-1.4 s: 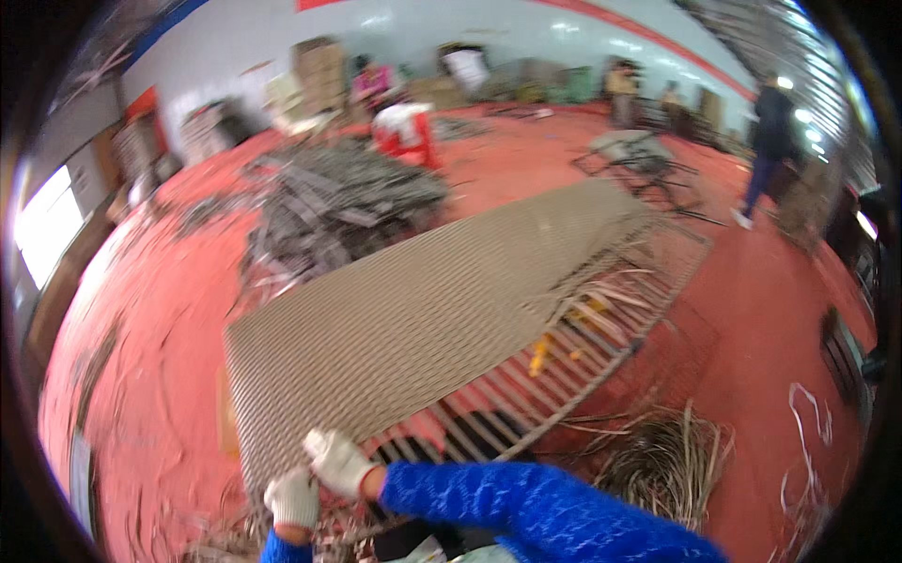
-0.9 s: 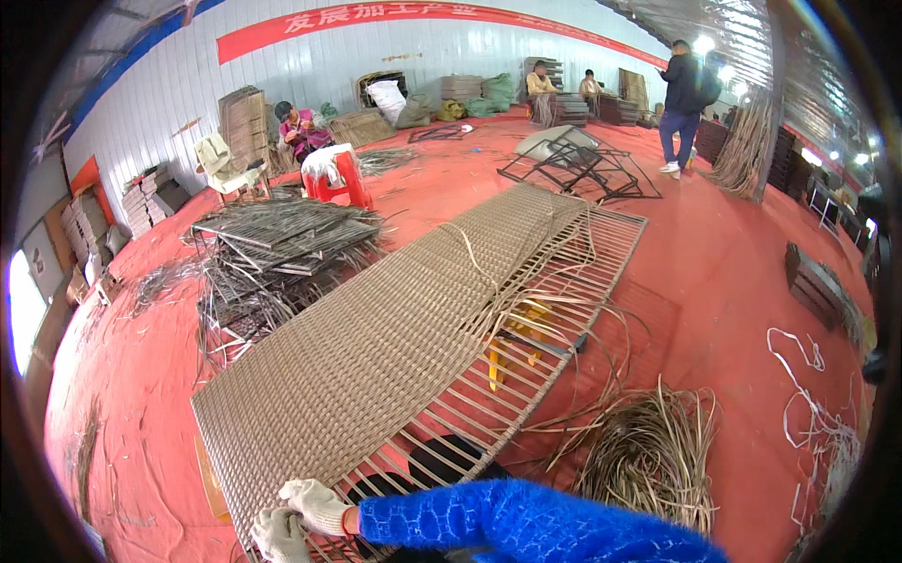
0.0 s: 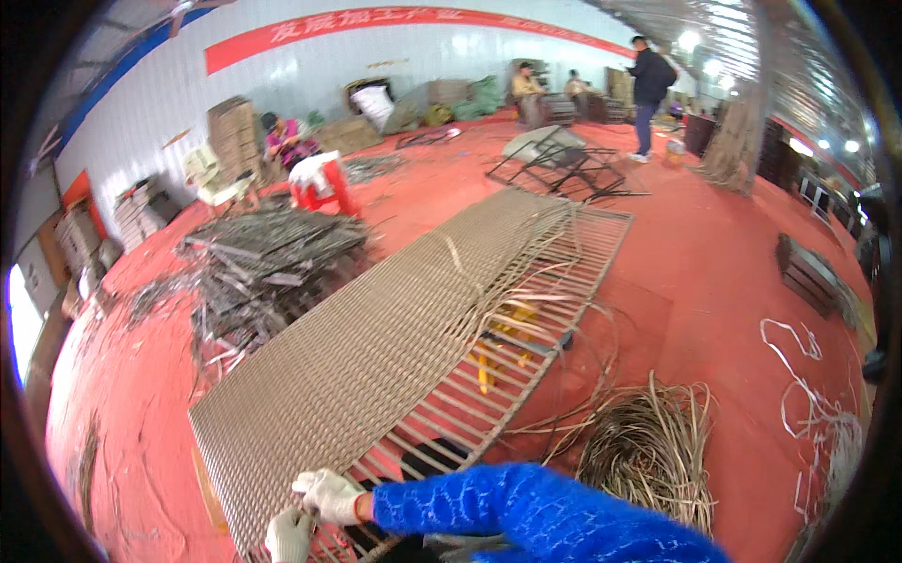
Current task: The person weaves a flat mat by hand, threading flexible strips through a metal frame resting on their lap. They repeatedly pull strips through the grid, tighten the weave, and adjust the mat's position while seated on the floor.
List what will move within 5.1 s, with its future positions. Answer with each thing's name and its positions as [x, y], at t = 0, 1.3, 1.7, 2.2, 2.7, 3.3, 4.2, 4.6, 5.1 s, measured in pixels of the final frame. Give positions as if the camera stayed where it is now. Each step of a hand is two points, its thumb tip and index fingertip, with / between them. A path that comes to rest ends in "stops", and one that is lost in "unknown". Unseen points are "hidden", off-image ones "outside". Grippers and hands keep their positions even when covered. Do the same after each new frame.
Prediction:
flat tan weaving strip: [302, 505] [339, 447] [357, 461] [361, 451] [358, 455] [372, 427] [373, 467] [396, 413] [393, 436]
left hand: [309, 513]/[304, 524] [341, 457]/[342, 453] [360, 479]/[361, 481] [376, 475]/[362, 472] [372, 478]/[360, 478] [366, 439]/[366, 432] [367, 471]/[361, 477] [384, 429]/[380, 426] [386, 448]/[380, 450]
right hand: [314, 512]/[312, 506] [333, 437]/[330, 435] [368, 470]/[366, 464] [378, 470]/[370, 464] [366, 470]/[347, 453] [369, 407]/[362, 402] [390, 459]/[390, 458] [395, 393]/[388, 384] [411, 433]/[409, 430]

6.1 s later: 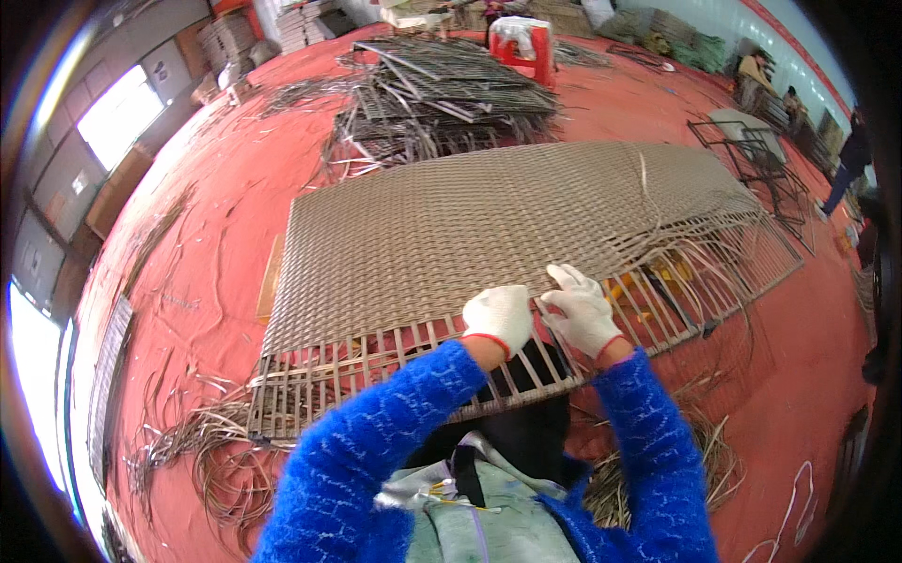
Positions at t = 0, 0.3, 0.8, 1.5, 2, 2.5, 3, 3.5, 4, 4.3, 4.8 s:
flat tan weaving strip: [536, 300] [553, 289] [581, 277] [607, 272] [595, 279] [596, 285] [643, 263] [626, 269] [640, 273] [633, 273] [619, 279]
left hand: [528, 309]/[520, 308] [543, 304]/[538, 303] [570, 279]/[564, 282] [600, 279]/[592, 277] [585, 287]/[576, 286] [592, 292]/[581, 290] [625, 277]/[625, 274] [623, 264]/[624, 265] [642, 273]/[636, 271] [633, 268]/[629, 270] [610, 281]/[600, 284]
right hand: [547, 311]/[549, 304] [557, 303]/[557, 299] [590, 283]/[590, 277] [620, 268]/[615, 264] [608, 291]/[608, 286] [600, 300]/[601, 290] [656, 259]/[656, 252] [630, 282]/[633, 280] [628, 289]/[641, 276] [627, 283]/[637, 274] [620, 285]/[623, 276]

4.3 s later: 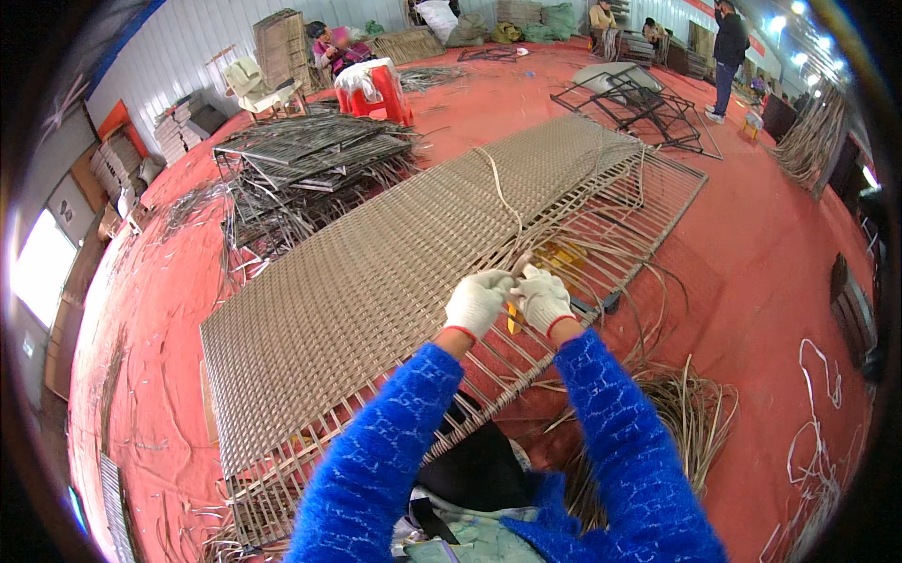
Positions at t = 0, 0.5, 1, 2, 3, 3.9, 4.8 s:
flat tan weaving strip: [514, 283] [503, 294] [509, 291] [362, 413] [340, 434] [364, 421] [358, 423]
left hand: [507, 282]/[507, 282] [491, 303]/[485, 307] [502, 299]/[493, 302] [218, 499]/[217, 493] [219, 535]/[221, 530] [228, 500]/[225, 491] [227, 501]/[224, 488]
right hand: [514, 293]/[522, 280] [508, 298]/[511, 287] [509, 298]/[513, 292] [593, 196]/[592, 202] [639, 171]/[634, 175] [634, 166]/[626, 171] [589, 202]/[579, 214]

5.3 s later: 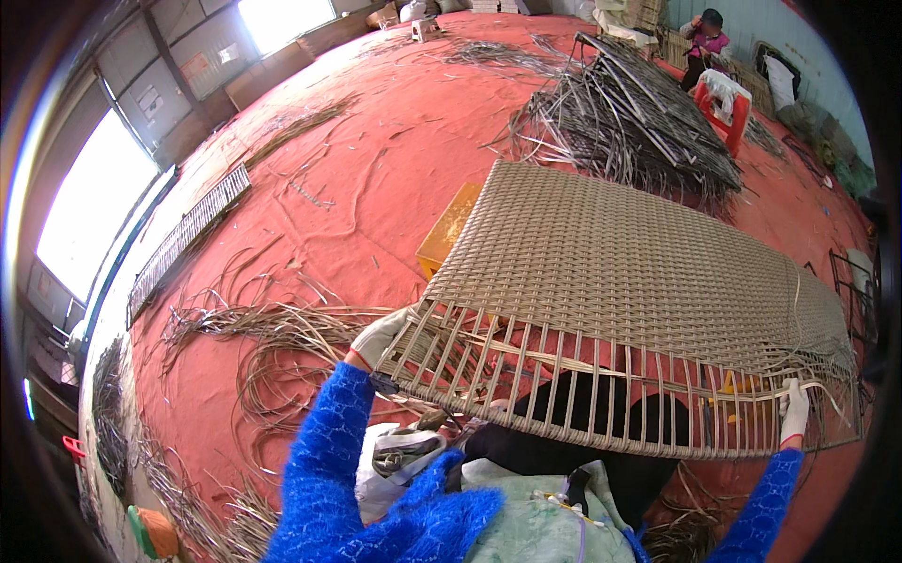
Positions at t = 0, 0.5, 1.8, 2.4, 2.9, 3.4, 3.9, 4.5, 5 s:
tan woven mat on metal frame: [634, 296] [632, 299] [627, 296] [626, 289] [629, 289] [615, 282] [609, 282] [622, 297] [623, 295]
flat tan weaving strip: [592, 370] [589, 370] [542, 357] [427, 318] [432, 316] [439, 314] [445, 314] [436, 320] [428, 322]
left hand: [408, 311]/[429, 312] [407, 314]/[425, 305] [400, 319]/[414, 314] [413, 319]/[419, 317] [416, 320]/[423, 303] [423, 322]/[424, 313] [418, 326]/[428, 312] [420, 311]/[420, 315] [415, 319]/[424, 319]
right hand: [796, 376]/[788, 383] [796, 378]/[787, 386] [612, 356]/[616, 345] [438, 336]/[445, 329] [438, 332]/[451, 324] [445, 335]/[453, 322] [451, 335]/[461, 325] [444, 336]/[454, 332] [440, 330]/[445, 325]

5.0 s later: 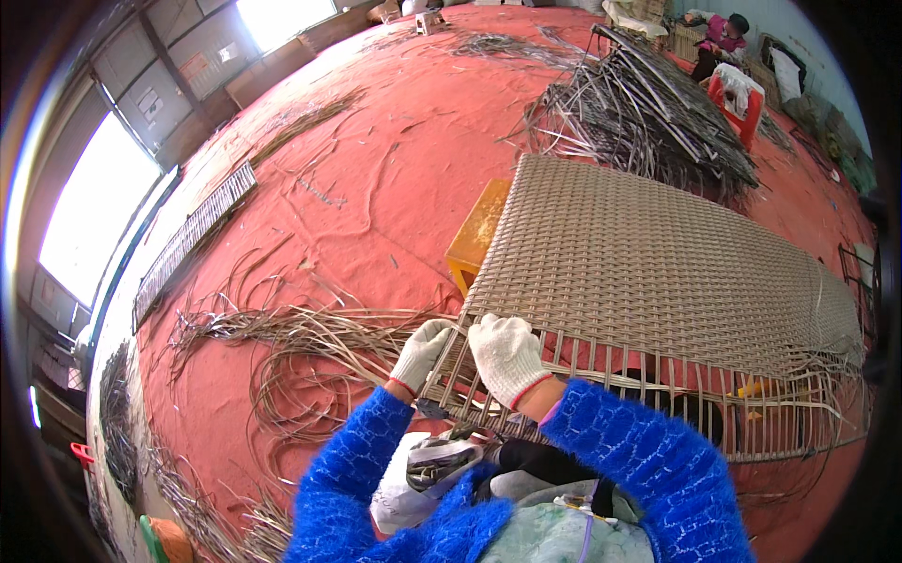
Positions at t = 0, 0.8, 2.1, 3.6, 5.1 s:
tan woven mat on metal frame: [651, 296] [653, 298] [651, 298] [657, 301] [677, 310]
flat tan weaving strip: [464, 331] [518, 352] [491, 334] [572, 330] [630, 374]
left hand: [448, 326]/[456, 326] [443, 340]/[461, 329] [459, 334]/[457, 332] [431, 320]/[458, 321] [625, 360]/[611, 355]
right hand: [480, 341]/[484, 336] [538, 366]/[546, 355] [508, 347]/[513, 338] [593, 317]/[591, 313] [648, 395]/[652, 389]

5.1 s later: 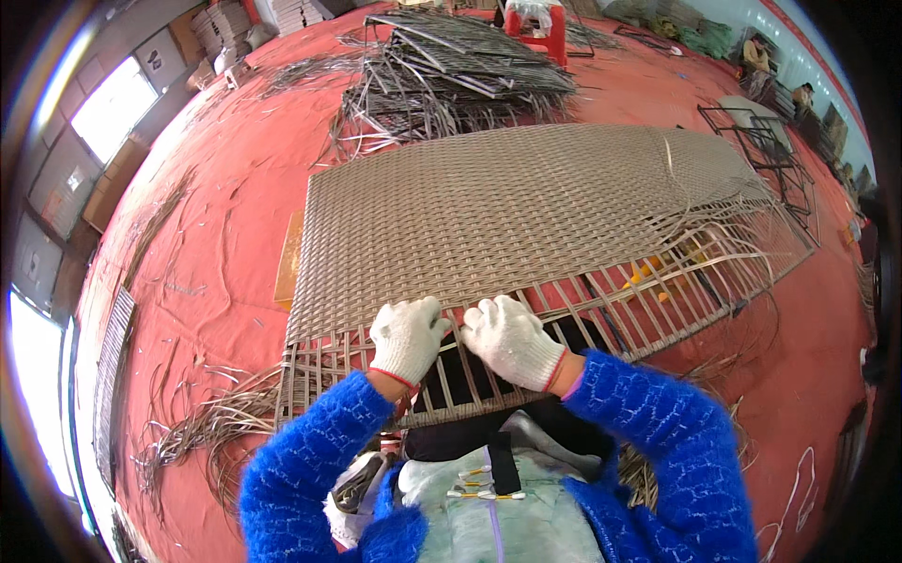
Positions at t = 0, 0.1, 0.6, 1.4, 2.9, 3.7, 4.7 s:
flat tan weaving strip: [454, 332] [453, 332] [521, 317] [573, 302] [631, 287] [649, 277] [669, 289]
left hand: [445, 321]/[430, 323] [445, 315]/[430, 318] [487, 322]/[487, 314] [528, 303]/[528, 295] [600, 297]/[599, 291] [604, 273]/[596, 272] [600, 278]/[594, 278]
right hand: [481, 344]/[482, 337] [481, 351]/[480, 345] [554, 310]/[558, 304] [611, 289]/[611, 282] [663, 271]/[661, 267] [687, 274]/[687, 274] [727, 282]/[732, 285]

